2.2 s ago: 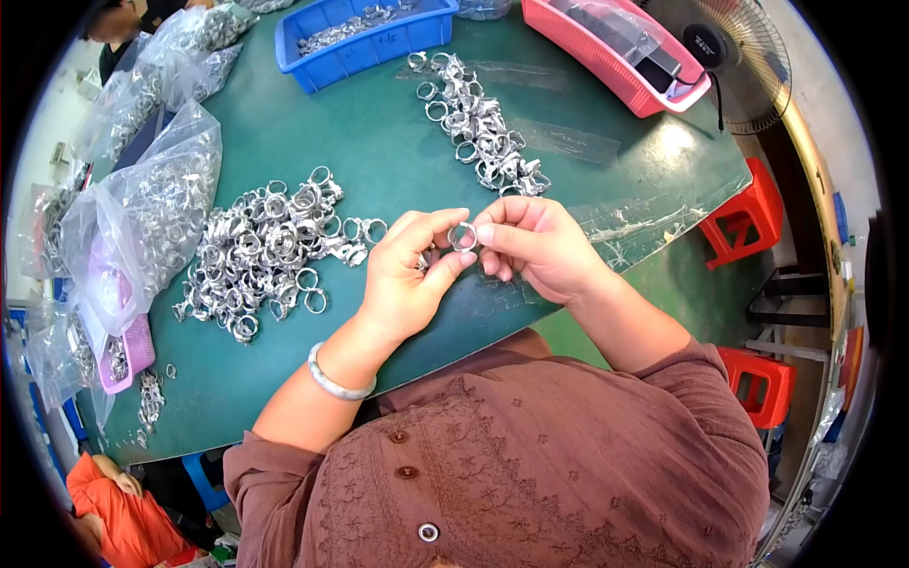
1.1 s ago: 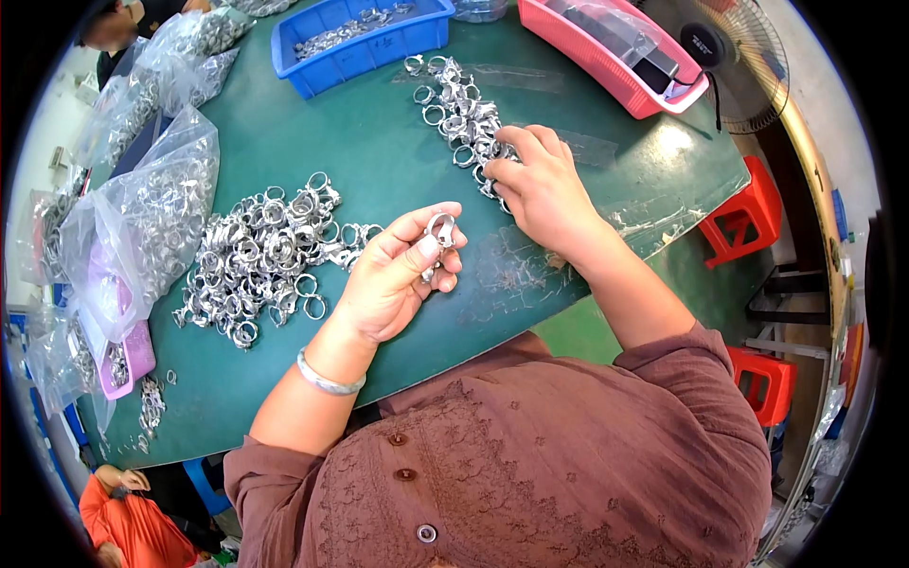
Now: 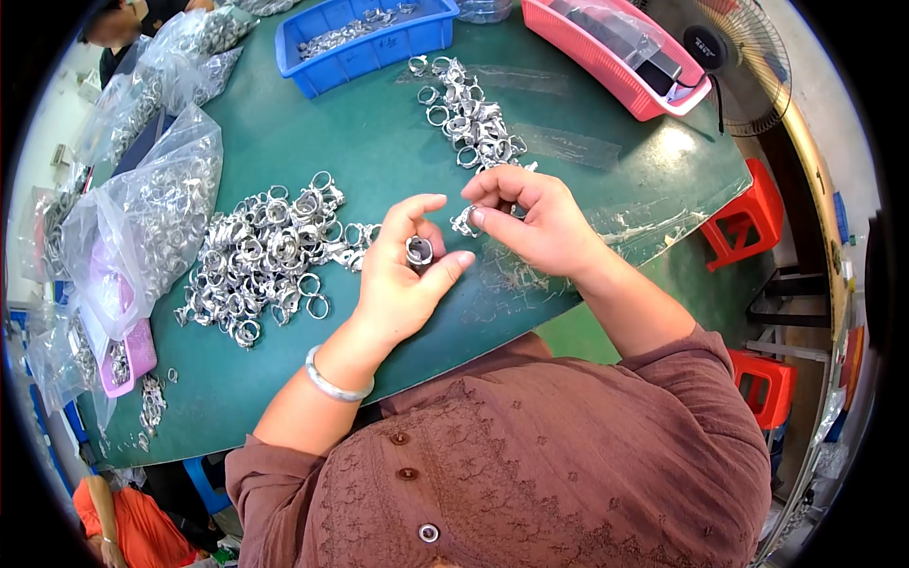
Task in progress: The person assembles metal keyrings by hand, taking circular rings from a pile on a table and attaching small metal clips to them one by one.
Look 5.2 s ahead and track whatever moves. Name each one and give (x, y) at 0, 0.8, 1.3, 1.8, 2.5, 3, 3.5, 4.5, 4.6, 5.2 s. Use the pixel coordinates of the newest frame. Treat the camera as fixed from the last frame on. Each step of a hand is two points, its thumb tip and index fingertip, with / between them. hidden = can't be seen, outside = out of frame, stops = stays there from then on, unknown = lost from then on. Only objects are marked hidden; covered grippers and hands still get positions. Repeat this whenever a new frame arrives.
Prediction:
silver metal ring: (418, 251) (424, 258) (419, 255) (419, 255) (419, 271) hidden hidden (422, 284) (421, 283) hidden
silver metal ring: (467, 222) (460, 237) (454, 231) (450, 229) (427, 238) (422, 247) (423, 252) (427, 264) (426, 262) hidden
silver metal ring: hidden hidden hidden (502, 208) (492, 213) (469, 223) (447, 240) (440, 231) (433, 230) hidden
left hand: (464, 259)/(440, 201) (462, 258)/(456, 216) (460, 253)/(453, 211) (457, 252)/(452, 209) (425, 233)/(432, 211) (452, 242)/(454, 231) (442, 236)/(454, 232) (414, 225)/(447, 233) (408, 223)/(438, 236) (410, 209)/(420, 225)
right hand: (478, 213)/(473, 197) (473, 229)/(455, 196) (495, 213)/(474, 186) (517, 222)/(507, 195) (510, 228)/(493, 193) (484, 235)/(472, 205) (470, 246)/(449, 220) (464, 261)/(451, 192) (463, 263)/(447, 196) (510, 206)/(505, 156)

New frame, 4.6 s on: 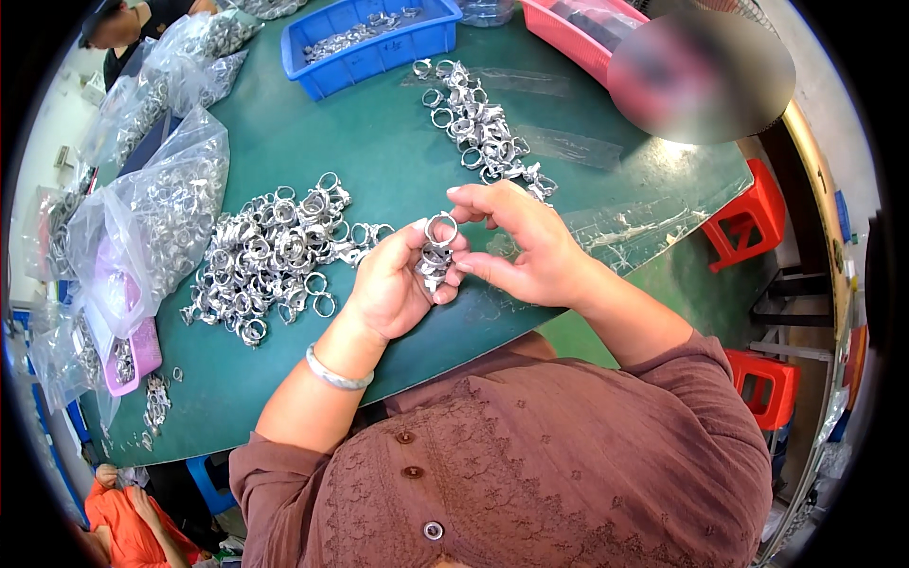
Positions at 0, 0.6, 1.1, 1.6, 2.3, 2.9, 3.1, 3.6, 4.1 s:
silver metal ring: hidden hidden hidden hidden hidden (422, 150) (425, 163) (413, 193) (394, 189)
bunch of silver rings: hidden hidden hidden hidden (571, 163) (434, 182) (444, 192) (444, 207) (438, 197)
left hand: (417, 221)/(447, 234) (419, 207)/(429, 224) (428, 227)/(422, 223) (439, 231)/(423, 207) (456, 231)/(441, 195) (428, 198)/(409, 153) (417, 192)/(402, 150) (425, 204)/(408, 173) (406, 209)/(365, 145)
right hand: (471, 261)/(456, 194) (516, 206)/(512, 157) (539, 191)/(533, 165) (543, 182)/(536, 162) (561, 170)/(557, 159) (446, 171)/(420, 163) (450, 191)/(426, 180) (444, 229)/(413, 205) (445, 210)/(417, 182)

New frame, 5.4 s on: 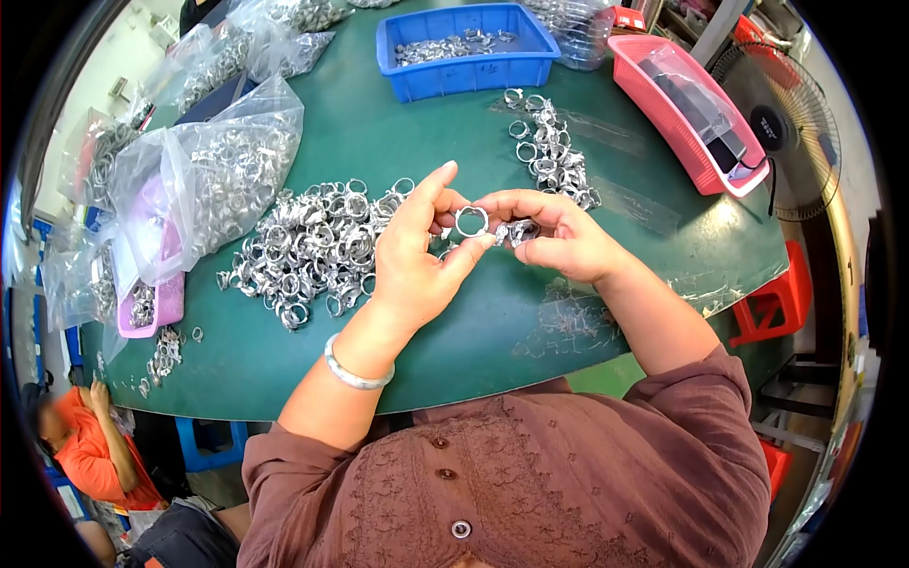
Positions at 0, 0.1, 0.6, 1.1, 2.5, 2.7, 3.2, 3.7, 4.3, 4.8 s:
silver metal ring: (472, 220) (472, 221) (444, 217) hidden hidden hidden hidden hidden hidden hidden
bunch of silver rings: (517, 231) (517, 232) (509, 224) (515, 230) (515, 230) (526, 234) (523, 218) (522, 223) (516, 210) (521, 208)
left hand: (482, 240)/(451, 167) (483, 241)/(452, 168) (450, 216)/(455, 185) (481, 224)/(487, 240) (489, 234)/(489, 208) (523, 254)/(511, 234) (516, 243)/(501, 226) (516, 245)/(499, 223) (512, 234)/(495, 210) (513, 230)/(503, 208)
right hand: (523, 252)/(479, 208) (524, 253)/(479, 210) (531, 234)/(488, 195) (526, 244)/(484, 194) (530, 256)/(487, 184) (543, 251)/(500, 182) (543, 224)/(506, 186) (524, 215)/(505, 195) (530, 207)/(514, 199) (534, 207)/(525, 208)

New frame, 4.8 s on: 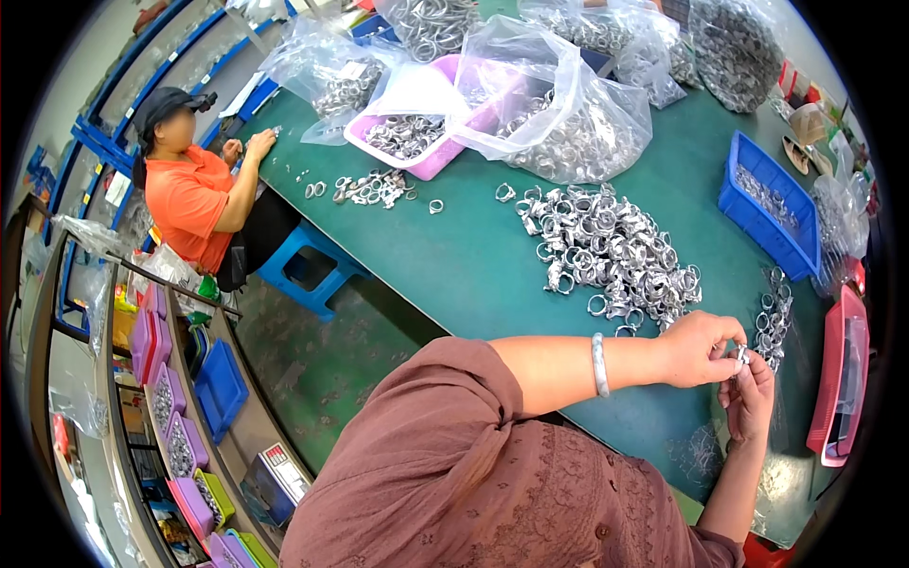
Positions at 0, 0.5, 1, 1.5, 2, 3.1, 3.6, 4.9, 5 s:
silver metal ring: hidden hidden (726, 349) (724, 346) (723, 352) (725, 326) hidden (691, 349) (690, 347)
left hand: (733, 367)/(736, 348) (730, 361)/(727, 350) (711, 361)/(726, 335) (709, 356)/(724, 334) (713, 362)/(722, 340) (722, 320)/(726, 319) (710, 371)/(732, 351) (718, 330)/(721, 332) (717, 328)/(721, 330)
right hand: (742, 361)/(736, 357) (739, 362)/(738, 354) (731, 358)/(725, 354) (735, 357)/(724, 355) (733, 358)/(725, 345) (734, 366)/(730, 336) (723, 371)/(731, 326) (749, 362)/(745, 344) (749, 359)/(746, 341)

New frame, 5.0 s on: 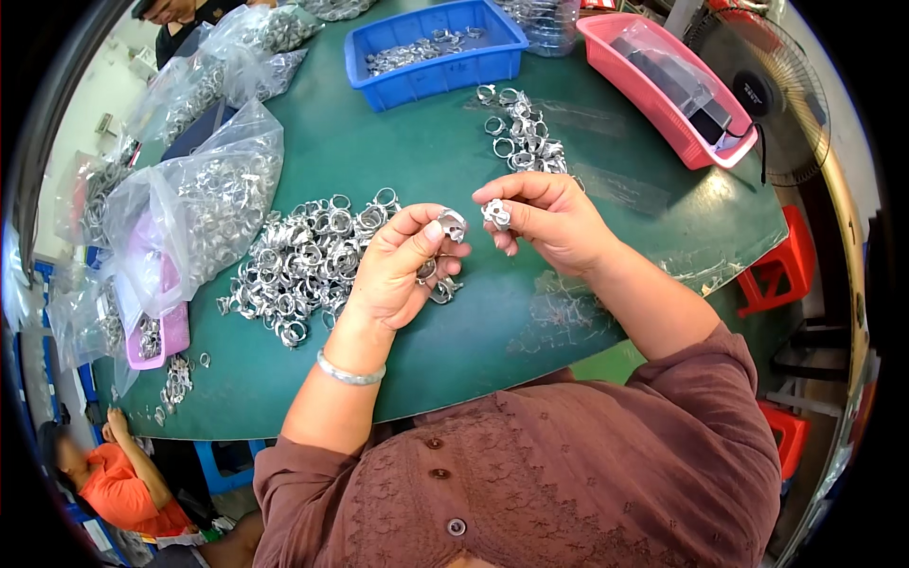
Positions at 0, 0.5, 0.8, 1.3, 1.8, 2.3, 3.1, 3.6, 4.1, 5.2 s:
bunch of silver rings: (496, 213) (493, 218) (480, 230) (464, 224) (458, 236) hidden hidden hidden hidden hidden
silver metal ring: (450, 224) (437, 234) (442, 246) (449, 267) (450, 263) hidden hidden hidden hidden hidden
silver metal ring: hidden hidden hidden hidden hidden hidden hidden (482, 218) (471, 216) (458, 207)
silver metal ring: hidden hidden hidden hidden hidden hidden (524, 158) (504, 180) (508, 185) (515, 196)
left hand: (434, 224)/(443, 217) (416, 216)/(441, 205) (467, 233)/(471, 234) (445, 224)/(466, 233) (442, 222)/(470, 220) (403, 229)/(407, 212) (449, 217)/(451, 191) (490, 224)/(488, 190) (482, 233)/(472, 187) (433, 208)/(460, 192)
right hand: (498, 209)/(476, 199) (493, 212)/(477, 198) (492, 223)/(477, 199) (488, 227)/(470, 206) (488, 241)/(471, 233) (556, 179)/(545, 150) (536, 170)/(533, 163) (518, 202)/(513, 194) (520, 203)/(511, 176) (525, 213)/(504, 182)

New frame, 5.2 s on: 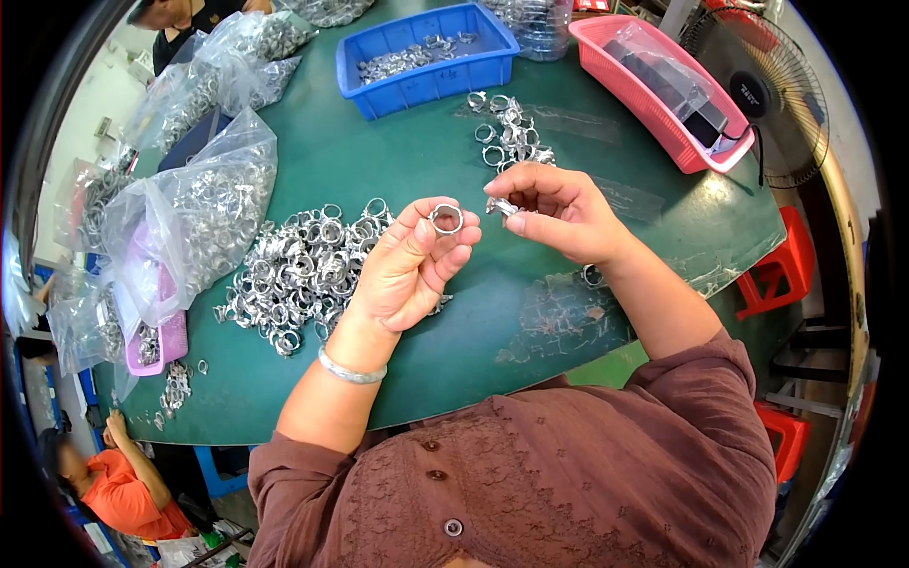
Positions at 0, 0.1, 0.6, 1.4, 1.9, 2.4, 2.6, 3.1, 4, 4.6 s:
silver metal ring: (446, 219) (445, 219) (448, 214) (449, 212) (437, 199) (431, 158) (383, 72) hidden hidden hidden
silver metal ring: (503, 207) (502, 209) (500, 212) (500, 215) (503, 212) (507, 208) (499, 196) (508, 190) (487, 222) (471, 221)
left hand: (420, 220)/(448, 203) (417, 220)/(448, 204) (421, 213)/(446, 195) (435, 221)/(441, 186) (425, 207)/(431, 182) (427, 159)/(423, 148) (379, 59)/(382, 64) (469, 171)/(484, 182) (466, 219)/(484, 229) (449, 219)/(480, 231)
right hand: (513, 224)/(491, 193) (513, 227)/(490, 196) (511, 227)/(490, 203) (508, 233)/(488, 208) (510, 229)/(490, 205) (512, 225)/(492, 183) (504, 222)/(491, 177) (511, 213)/(503, 153) (495, 235)/(480, 176) (539, 169)/(529, 155)

